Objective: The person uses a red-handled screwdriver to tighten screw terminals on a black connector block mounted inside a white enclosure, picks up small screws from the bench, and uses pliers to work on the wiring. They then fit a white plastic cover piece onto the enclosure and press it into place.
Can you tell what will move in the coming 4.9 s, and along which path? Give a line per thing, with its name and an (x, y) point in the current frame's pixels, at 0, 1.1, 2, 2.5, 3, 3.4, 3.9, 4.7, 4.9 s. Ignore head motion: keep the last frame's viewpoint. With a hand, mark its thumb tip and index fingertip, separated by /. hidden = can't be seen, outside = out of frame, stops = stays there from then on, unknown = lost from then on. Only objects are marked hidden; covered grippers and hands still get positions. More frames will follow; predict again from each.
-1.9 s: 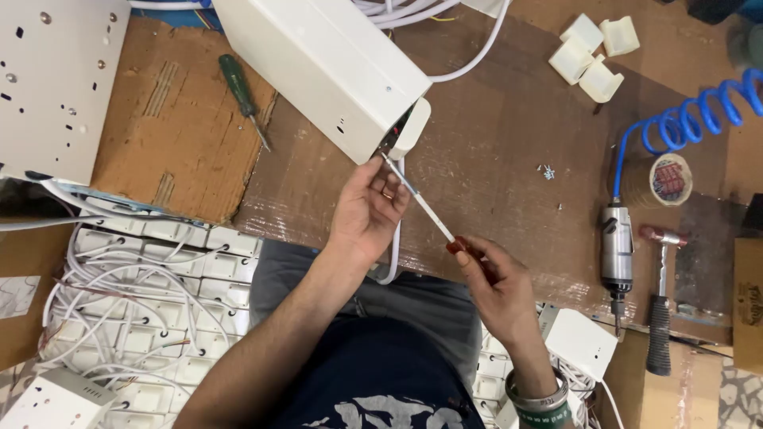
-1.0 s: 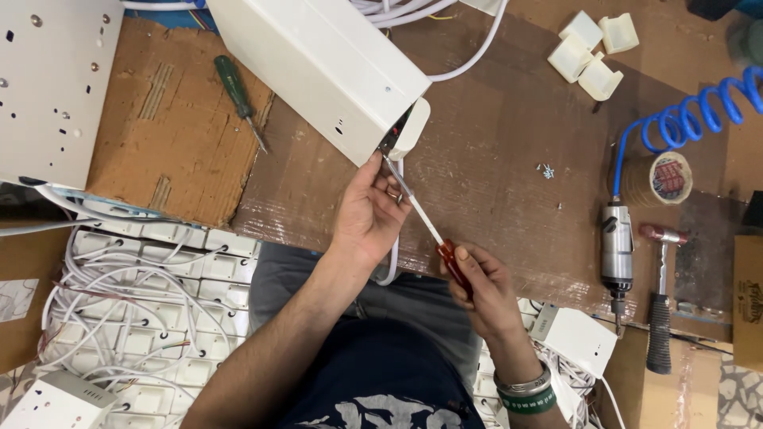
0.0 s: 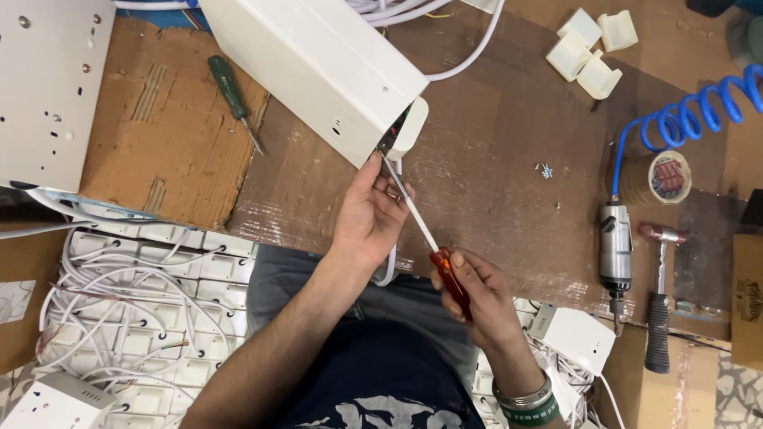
red-handled screwdriver: (432, 242) (458, 243) (488, 234) (465, 227) (501, 203) (514, 187) (508, 186) (494, 199) (498, 197)
left hand: (375, 154)/(378, 162) (385, 159)/(387, 160) (391, 139)/(411, 143) (384, 155)/(384, 163) (416, 154)/(423, 154) (467, 143)/(454, 152) (462, 145)/(458, 130) (461, 152)/(473, 137) (462, 149)/(474, 146)
right hand: (460, 255)/(439, 257) (485, 258)/(470, 244) (500, 256)/(496, 239) (474, 247)/(481, 226) (506, 224)/(515, 203) (513, 202)/(529, 183) (527, 217)/(540, 196) (538, 222)/(514, 251) (512, 229)/(531, 216)

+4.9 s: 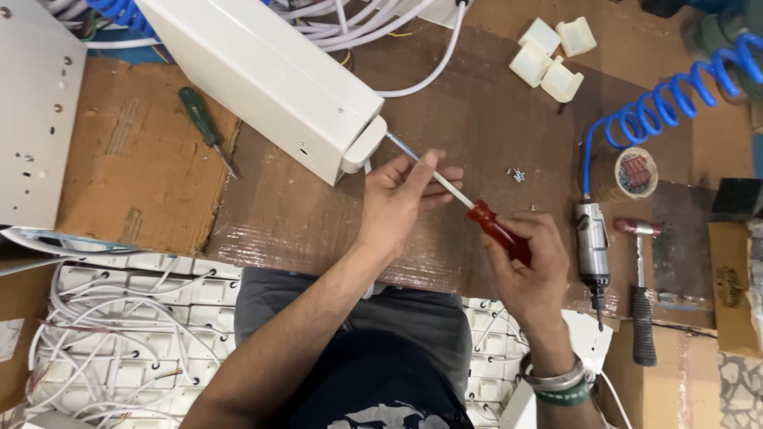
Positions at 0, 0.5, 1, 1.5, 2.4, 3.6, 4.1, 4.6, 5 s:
red-handled screwdriver: (466, 203) (466, 202) (486, 214) (510, 241) (476, 223) stops
white plastic cover: (365, 143) (365, 143) (400, 147) (395, 171) (413, 178) (544, 221) (591, 226) (413, 269) (436, 253)
left hand: (427, 160)/(440, 155) (423, 156)/(436, 148) (450, 189)/(451, 182) (438, 206)/(432, 195) (423, 250)/(431, 237) (424, 286)/(432, 255) (404, 274)/(410, 251) (362, 283)/(381, 251) (408, 265)/(407, 243)
right hand: (484, 233)/(501, 219) (478, 225)/(499, 206) (499, 248)/(502, 236) (521, 273)/(529, 257) (430, 201)/(424, 197) (528, 236)/(522, 244) (608, 246)/(589, 238) (493, 274)/(467, 271) (464, 275)/(467, 255)

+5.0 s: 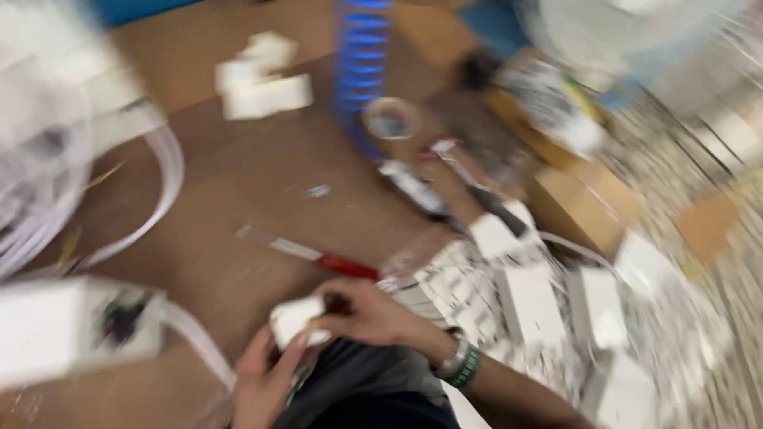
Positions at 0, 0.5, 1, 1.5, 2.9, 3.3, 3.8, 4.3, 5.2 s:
white plastic cover: (299, 322) (381, 329) (425, 300) hidden hidden hidden hidden hidden hidden
white plastic cover: (246, 101) (246, 101) (246, 101) (246, 101) (205, 224) (207, 232) (253, 220) (257, 243) hidden
left hand: (300, 344)/(289, 324) (312, 348)/(307, 331) (315, 345)/(314, 327) (309, 354)/(310, 334) stops
right hand: (319, 327)/(313, 306) (398, 327)/(385, 311) (435, 289)/(440, 290) (404, 348)/(401, 337) (225, 240)/(213, 246) (224, 241)/(218, 252) (243, 252)/(235, 253) (258, 273)/(248, 274) (407, 298)/(412, 288)

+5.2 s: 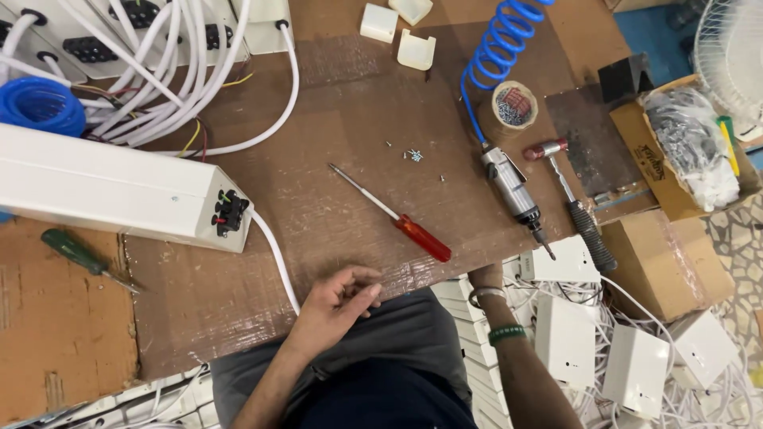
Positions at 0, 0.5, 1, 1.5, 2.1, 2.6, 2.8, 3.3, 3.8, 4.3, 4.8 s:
red-handled screwdriver: (392, 214) (392, 214) (392, 214) (392, 214) (392, 214) (402, 213) (406, 192) (333, 258) (334, 258) (335, 261) (336, 255)
white plastic cover: (416, 50) (416, 50) (411, 47) (386, 214) (376, 239) (383, 247) stops
left hand: (374, 294)/(381, 279) (378, 294)/(385, 280) (376, 285)/(382, 277) (375, 281)/(377, 274) (289, 294)/(291, 288) (287, 272)/(288, 263) (298, 267)/(299, 257) (243, 245)/(250, 234) (238, 240)/(242, 232) (248, 241)/(254, 239) (245, 240)/(254, 228)
right hand: (452, 285)/(460, 278) (450, 349)/(439, 344) (414, 70)/(405, 64) (397, 242)/(395, 228) (354, 235)/(355, 214) (418, 232)/(430, 221) (424, 210)/(438, 213) (376, 267)/(368, 258) (375, 260)/(363, 258) (363, 277)/(362, 251) (377, 273)/(377, 252)

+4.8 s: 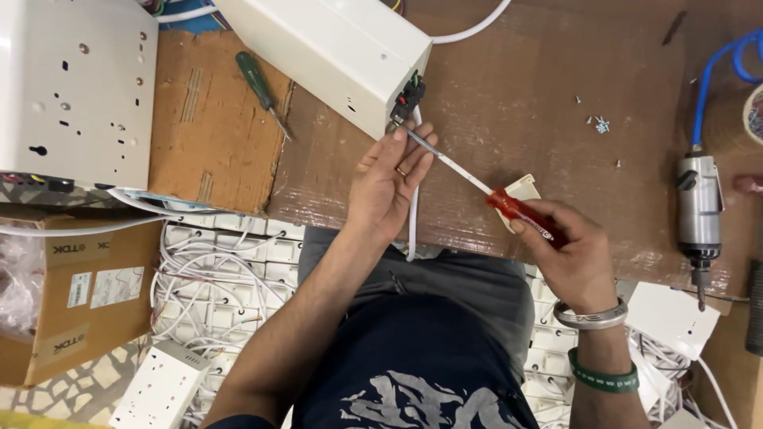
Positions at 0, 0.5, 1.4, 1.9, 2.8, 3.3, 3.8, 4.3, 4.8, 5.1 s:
red-handled screwdriver: (482, 187) (484, 188) (484, 189) (478, 206) (466, 214) (479, 212) stops
left hand: (398, 134)/(409, 124) (401, 135)/(413, 123) (399, 138)/(408, 126) (396, 141)/(405, 132) (377, 145)/(346, 114) (349, 143)/(351, 145) (375, 162)/(371, 177) (396, 167)/(383, 178) (397, 163)/(395, 167) (285, 117)/(258, 96)
right hand: (509, 225)/(520, 204) (520, 221)/(525, 199) (518, 221)/(514, 203) (497, 240)/(491, 227) (483, 242)/(475, 237) (493, 242)/(488, 235) (492, 243)/(490, 234) (493, 240)/(490, 231) (486, 244)/(491, 227) (484, 239)/(489, 224)

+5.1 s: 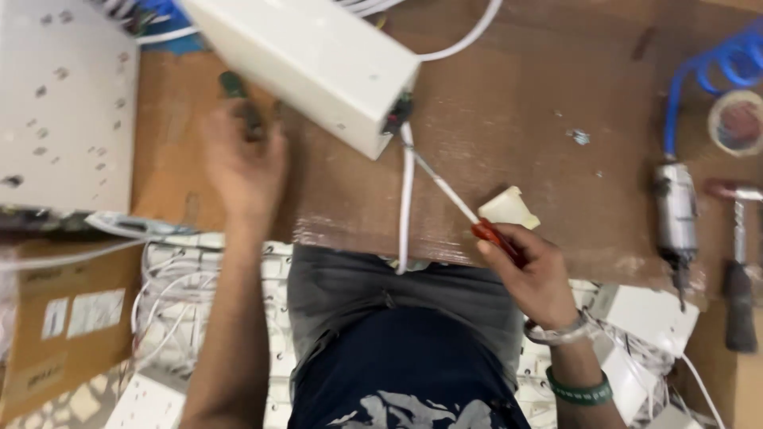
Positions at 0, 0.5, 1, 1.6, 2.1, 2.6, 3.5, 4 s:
red-handled screwdriver: (471, 218) (557, 191) (542, 191) (539, 193) (539, 194) (538, 193) (534, 200) (523, 203)
green-handled screwdriver: (244, 110) (235, 104) (348, 205) (367, 206) (356, 202) (356, 205) (357, 192) (364, 201)
left hand: (278, 127)/(250, 106) (234, 118)/(223, 97) (376, 209)/(348, 187) (384, 201)/(366, 198) (375, 199)/(351, 199) (378, 202)/(349, 203) (376, 190)/(351, 196) (381, 196)/(360, 201)
right hand: (476, 246)/(481, 231) (562, 225)/(580, 200) (543, 221)/(563, 203) (545, 222)/(563, 206) (542, 220)/(561, 204) (540, 221)/(560, 204) (541, 229)/(554, 211) (533, 233)/(547, 216)

